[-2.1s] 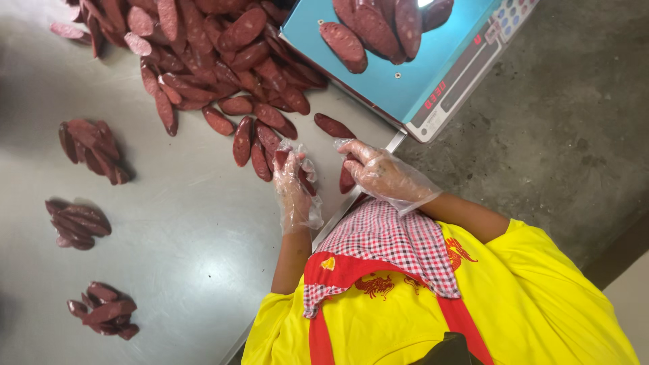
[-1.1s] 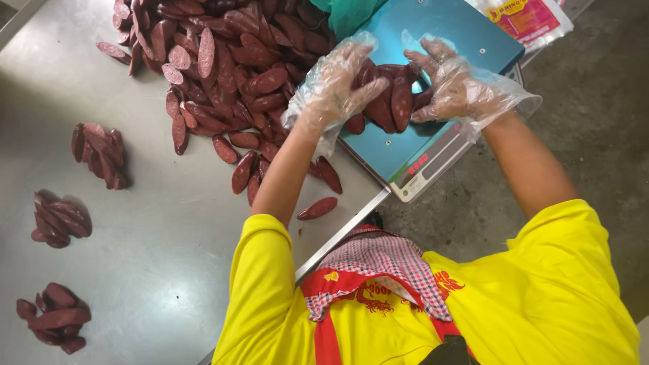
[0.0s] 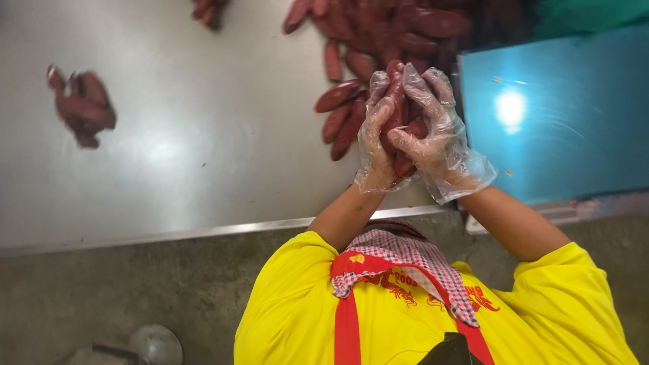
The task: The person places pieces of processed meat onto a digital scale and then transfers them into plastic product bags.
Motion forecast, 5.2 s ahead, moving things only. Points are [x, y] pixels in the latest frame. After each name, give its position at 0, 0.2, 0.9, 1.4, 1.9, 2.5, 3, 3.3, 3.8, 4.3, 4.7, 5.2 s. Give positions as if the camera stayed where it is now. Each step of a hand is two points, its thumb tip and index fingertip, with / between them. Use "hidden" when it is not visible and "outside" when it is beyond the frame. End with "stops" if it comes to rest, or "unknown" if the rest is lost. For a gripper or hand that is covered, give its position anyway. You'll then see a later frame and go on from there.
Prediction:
bunch of sausage slices: [403, 120] [319, 121] [157, 80] [178, 70] stops
bunch of sausage slices: [83, 106] [83, 106] [83, 106] [130, 166] [58, 103] [77, 43] [109, 109] stops
oval sausage slice: [417, 183] [417, 183] [417, 183] [417, 183] [417, 183] [509, 229] [505, 180] [383, 203] [383, 203] [383, 203] [383, 203] [416, 202]
left hand: [378, 108]/[395, 73] [296, 108]/[303, 76] [150, 66]/[145, 57] [170, 165]/[112, 151] [98, 102]/[40, 90] [159, 123]/[108, 113] [205, 102]/[189, 84] [327, 144]/[325, 135] [366, 107]/[372, 96] [510, 127]/[520, 94] [367, 131]/[375, 114] [360, 143]/[369, 126]
right hand: [393, 137]/[408, 87] [315, 135]/[318, 89] [136, 78]/[128, 37] [215, 120]/[222, 81] [348, 194]/[356, 168] [481, 228]/[491, 216] [485, 188]/[493, 170] [525, 189]/[531, 173] [551, 206]/[564, 191] [557, 224]/[586, 213] [433, 201]/[434, 193] [402, 190]/[418, 162]

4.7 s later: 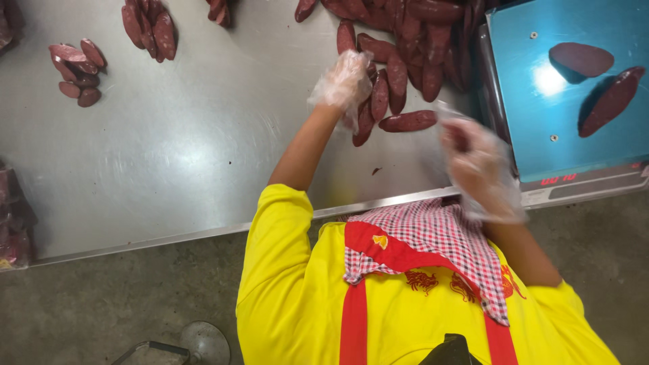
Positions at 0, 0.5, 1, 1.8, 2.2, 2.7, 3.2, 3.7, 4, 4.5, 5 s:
oval sausage slice: [408, 122] [427, 114] outside hidden hidden hidden hidden hidden hidden hidden hidden
left hand: [368, 72]/[375, 52] [361, 84]/[369, 64] [525, 106]/[534, 97] [531, 111]/[530, 104] [450, 92]/[455, 75] [374, 94]/[359, 70] [370, 129]/[366, 101] [331, 67]/[322, 51] [350, 44]/[352, 27] [373, 78]/[377, 55] [543, 62]/[549, 38]
right hand: [448, 137]/[448, 128] [412, 130]/[428, 96] [538, 100]/[569, 67] outside outside [394, 86]/[399, 63] [396, 108]/[412, 85] [377, 92]/[383, 78] [367, 72]/[371, 48] [390, 132]/[398, 94] [578, 94]/[595, 74]

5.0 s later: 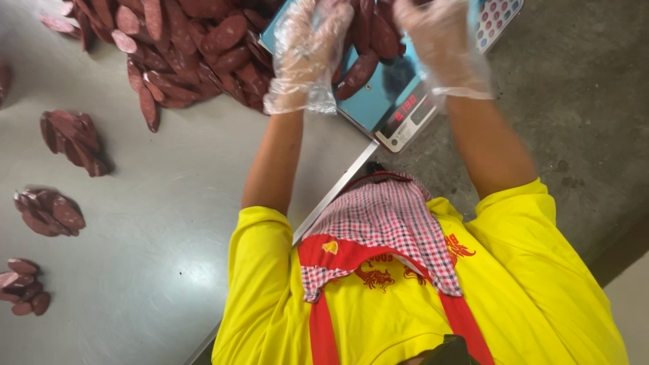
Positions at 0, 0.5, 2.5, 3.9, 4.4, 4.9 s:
bunch of sausage slices: [367, 41] [367, 41] [367, 41] [367, 41] [367, 41] [390, 5]
oval sausage slice: hidden hidden hidden [360, 168] [312, 150] [312, 150]
left hand: [344, 16]/outside [337, 20]/outside [242, 125]/[237, 119] [250, 122]/[245, 115] [253, 89]/[217, 79] [387, 52]/outside
right hand: [403, 11]/outside [377, 30]/[366, 16] unknown

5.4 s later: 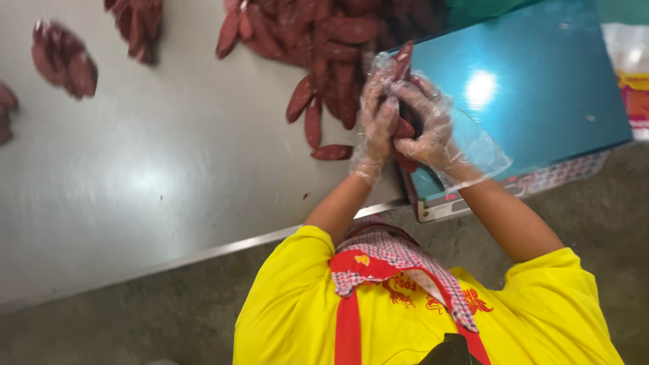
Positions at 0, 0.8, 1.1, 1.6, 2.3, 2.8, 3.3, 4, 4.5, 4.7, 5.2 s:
bunch of sausage slices: [403, 109] [138, 200] [121, 211] [68, 231] stops
oval sausage slice: [333, 152] [333, 152] [333, 152] [333, 152] [369, 175] [466, 174] [451, 138] hidden hidden hidden hidden
left hand: [399, 106]/[391, 74] [151, 180]/[152, 164] [130, 196]/[118, 191] [126, 229]/[60, 220] [331, 145]/[300, 115] [351, 137]/[338, 125] [442, 98]/[442, 73] [242, 35]/[229, 26] [300, 23]/outside [297, 32]/outside [347, 111]/[357, 90]
right hand: [395, 138]/[393, 86] [161, 210]/[133, 179] [169, 204]/[145, 188] [110, 224]/[112, 190] [340, 193]/[335, 182] [454, 184]/[458, 154] [486, 132]/[493, 111] [362, 125]/[374, 116] [524, 144]/[548, 127] [508, 144]/[533, 124] [368, 167]/[391, 128]

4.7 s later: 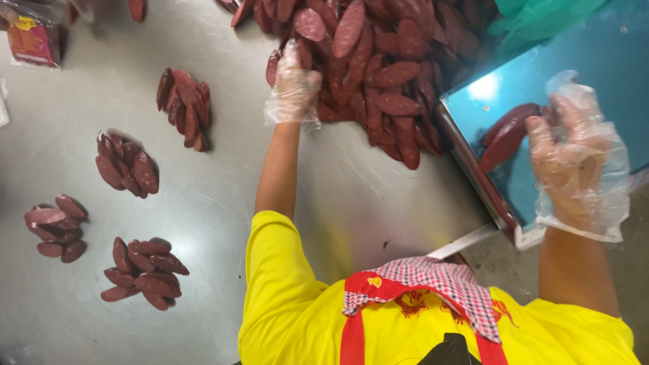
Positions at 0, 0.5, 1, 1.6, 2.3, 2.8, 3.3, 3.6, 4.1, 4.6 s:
left hand: [313, 66]/[299, 38] [371, 125]/[377, 105] [425, 102]/[428, 88] [366, 139]/[360, 127] outside [494, 71]/[488, 64] [393, 95]/[397, 59] [336, 85]/[328, 81] [335, 128]/[321, 122] [359, 110]/[344, 96]
right hand: [535, 125]/[555, 102] [401, 172]/[416, 132] [553, 134]/[564, 112] [415, 231]/[404, 210] [412, 235]/[408, 220] [409, 232]/[401, 214] [388, 167]/[399, 129] [386, 148]/[406, 111] [371, 116]/[389, 82] [351, 146]/[351, 124]

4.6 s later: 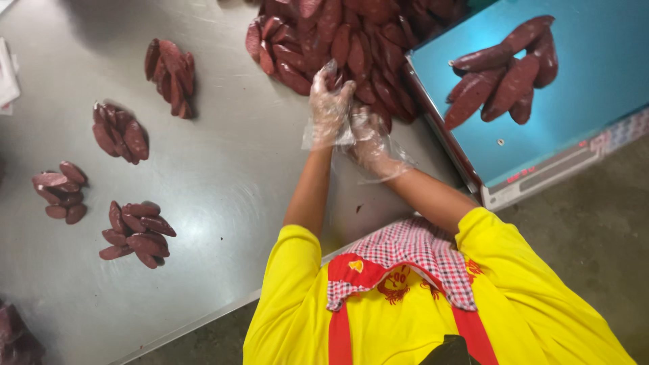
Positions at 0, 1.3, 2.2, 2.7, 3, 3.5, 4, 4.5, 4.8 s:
bunch of sausage slices: [504, 73] [478, 91] [496, 96] stops
oval sausage slice: hidden hidden [402, 96] [373, 85] [381, 74] [343, 70] [329, 100] [282, 96] [282, 96]
left hand: [347, 82]/[330, 68] [443, 72]/[455, 50] [381, 113]/[377, 81] [344, 94]/[349, 79] [343, 97]/[344, 75] [318, 101]/[312, 76] [371, 149]/[341, 106] [350, 113]/[298, 84] [326, 96]/[296, 79]
right hand: [339, 122]/[338, 97] [492, 98]/[498, 69] [551, 101]/[570, 89] [561, 103]/[575, 80] [580, 108]/[584, 109] [561, 123]/[569, 123] [547, 113]/[560, 92] outside [604, 37]/[630, 15]

